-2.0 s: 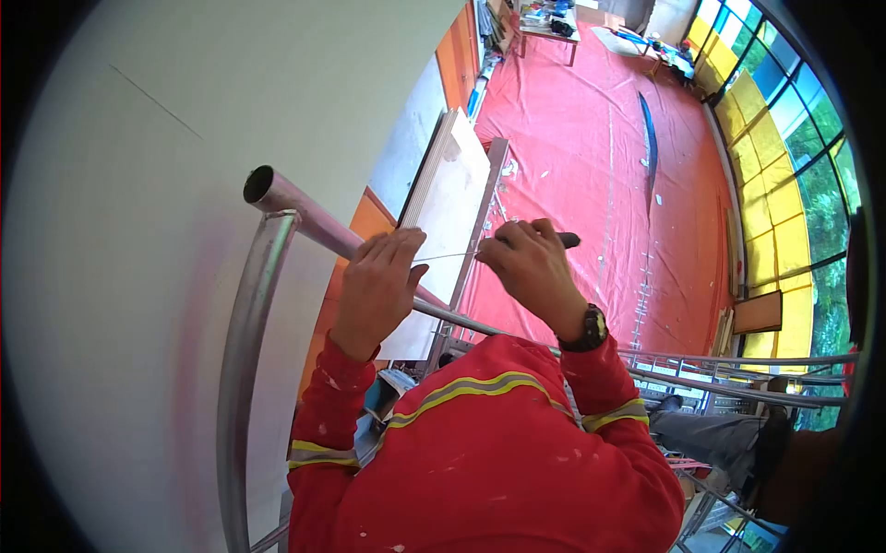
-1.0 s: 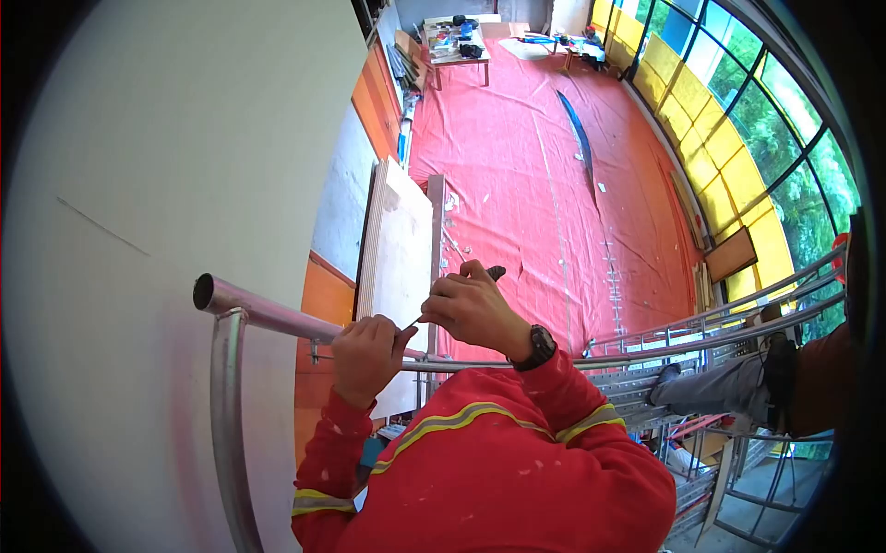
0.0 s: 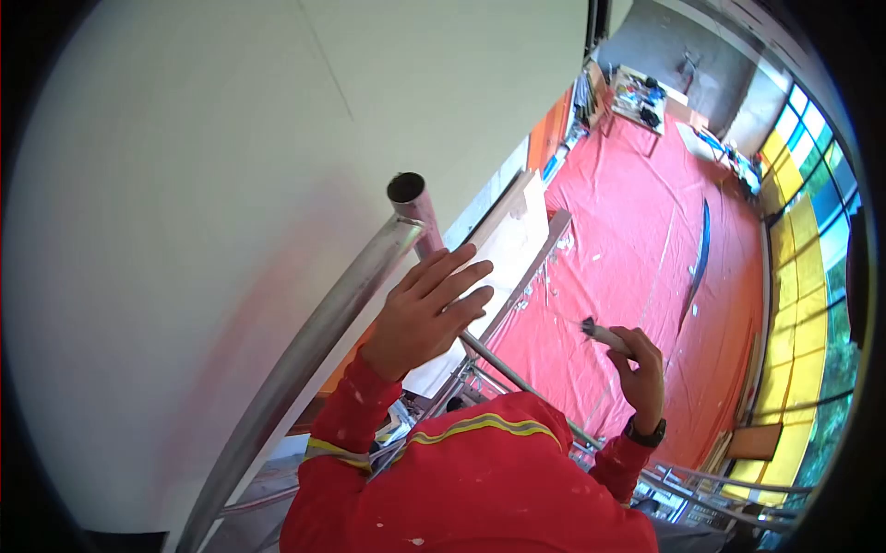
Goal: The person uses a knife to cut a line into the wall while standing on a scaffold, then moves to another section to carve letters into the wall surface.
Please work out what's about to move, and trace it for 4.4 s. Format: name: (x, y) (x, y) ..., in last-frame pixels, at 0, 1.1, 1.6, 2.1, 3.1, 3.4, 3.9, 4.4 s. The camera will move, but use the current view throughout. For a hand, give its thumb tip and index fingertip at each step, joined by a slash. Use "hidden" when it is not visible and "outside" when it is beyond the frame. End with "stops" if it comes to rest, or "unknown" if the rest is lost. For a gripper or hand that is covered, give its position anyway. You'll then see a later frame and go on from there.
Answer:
long-bladed knife: (590, 329) (472, 216) (408, 152) (398, 157) (395, 160) (396, 160) (403, 168) (405, 170)
left hand: (477, 310)/(483, 293) (368, 283)/(340, 272) (367, 275)/(337, 266) (368, 282)/(336, 272) (368, 283)/(337, 271) (370, 283)/(338, 273) (369, 293)/(337, 278) (371, 296)/(338, 281)
right hand: (608, 352)/(614, 325) (507, 259)/(498, 224) (448, 190)/(424, 149) (431, 201)/(414, 155) (437, 204)/(410, 157) (440, 196)/(410, 153) (447, 209)/(416, 166) (451, 211)/(415, 164)

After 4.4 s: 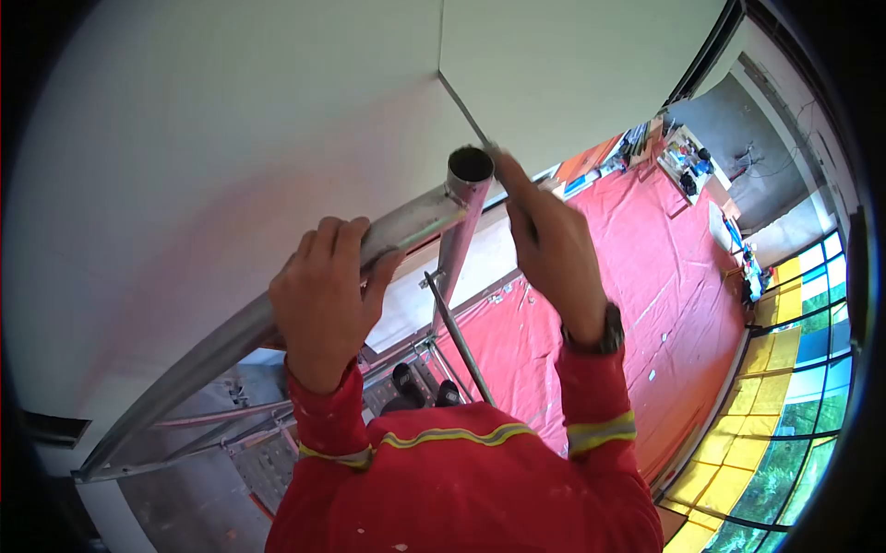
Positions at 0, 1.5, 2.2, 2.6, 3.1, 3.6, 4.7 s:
long-bladed knife: (486, 144) (476, 125) (478, 131) (492, 150) (469, 127) (492, 150) (478, 139)
right hand: (514, 208)/(502, 144) (509, 168)/(490, 126) (516, 177)/(496, 131) (526, 200)/(506, 156) (501, 165)/(480, 125) (523, 191)/(503, 150) (514, 188)/(496, 149)

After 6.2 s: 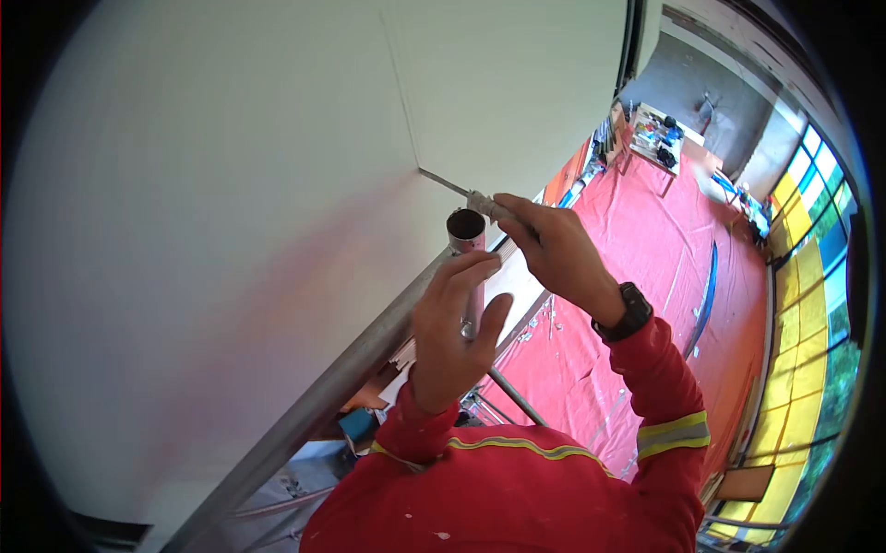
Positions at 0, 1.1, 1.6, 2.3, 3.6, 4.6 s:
long-bladed knife: (476, 200) (555, 126) (570, 134) (510, 57) (466, 18) (419, 7)
left hand: (500, 299)/(493, 268) (500, 80)/(508, 77) (504, 84)/(514, 80) (444, 50)/(467, 31) (532, 274)/(519, 239) (524, 279)/(511, 250)
right hand: (506, 221)/(499, 198) (610, 212)/(614, 161) (622, 215)/(622, 165) (551, 92)/(528, 52) (498, 32)/(485, 20) (451, 4)/(441, 6)

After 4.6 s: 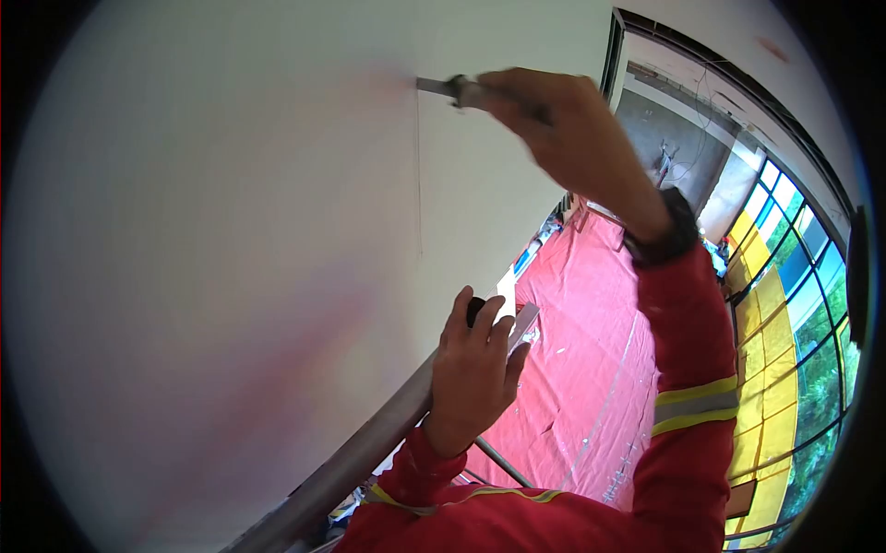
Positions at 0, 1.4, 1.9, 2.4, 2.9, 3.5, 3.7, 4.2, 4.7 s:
long-bladed knife: (461, 91) (437, 68) (479, 69) (432, 54) (478, 61) (464, 49) (430, 39) (468, 42) (429, 36)
right hand: (493, 96)/(479, 93) (471, 79)/(455, 73) (513, 76)/(501, 69) (462, 59)/(451, 52) (506, 69)/(494, 53) (498, 61)/(487, 53) (459, 49)/(449, 32) (496, 47)/(485, 40) (460, 40)/(448, 30)

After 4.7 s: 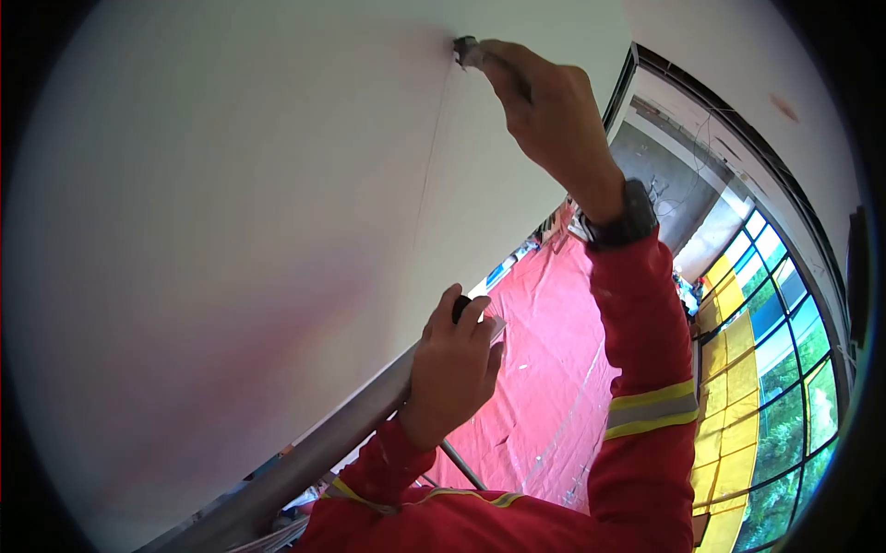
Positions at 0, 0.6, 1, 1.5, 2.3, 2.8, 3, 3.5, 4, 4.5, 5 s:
long-bladed knife: (469, 53) (507, 55) (472, 36) (505, 48) (504, 39) (509, 34) (540, 51) (470, 11) (506, 17) (586, 106) (499, 266)
left hand: (494, 346)/(491, 326) (493, 345)/(490, 325) (493, 337)/(488, 319) (496, 346)/(490, 327) (491, 337)/(488, 317) (491, 331)/(486, 313) (485, 326)/(482, 309) (487, 330)/(482, 312) (481, 332)/(477, 314) (489, 325)/(479, 292) (505, 294)/(510, 285)
right hand: (498, 63)/(488, 51) (538, 70)/(528, 56) (498, 49)/(490, 42) (534, 68)/(519, 50) (528, 48)/(523, 35) (544, 49)/(537, 36) (568, 66)/(557, 50) (498, 20)/(491, 18) (533, 32)/(524, 11) (659, 287)/(657, 259) (503, 372)/(500, 338)

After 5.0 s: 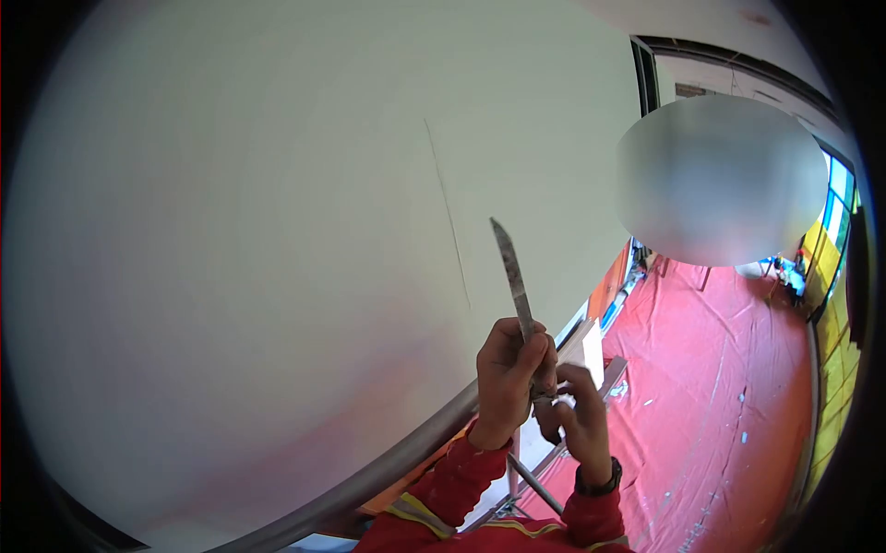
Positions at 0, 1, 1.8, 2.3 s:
long-bladed knife: (523, 311) (612, 368) (532, 160) hidden
left hand: (529, 332)/(539, 324) (492, 378)/(468, 368) (504, 377)/(472, 372) (509, 390)/(479, 379)
right hand: (557, 401)/(557, 373) (613, 380)/(597, 369) (544, 177)/(534, 171) (432, 13)/(430, 14)

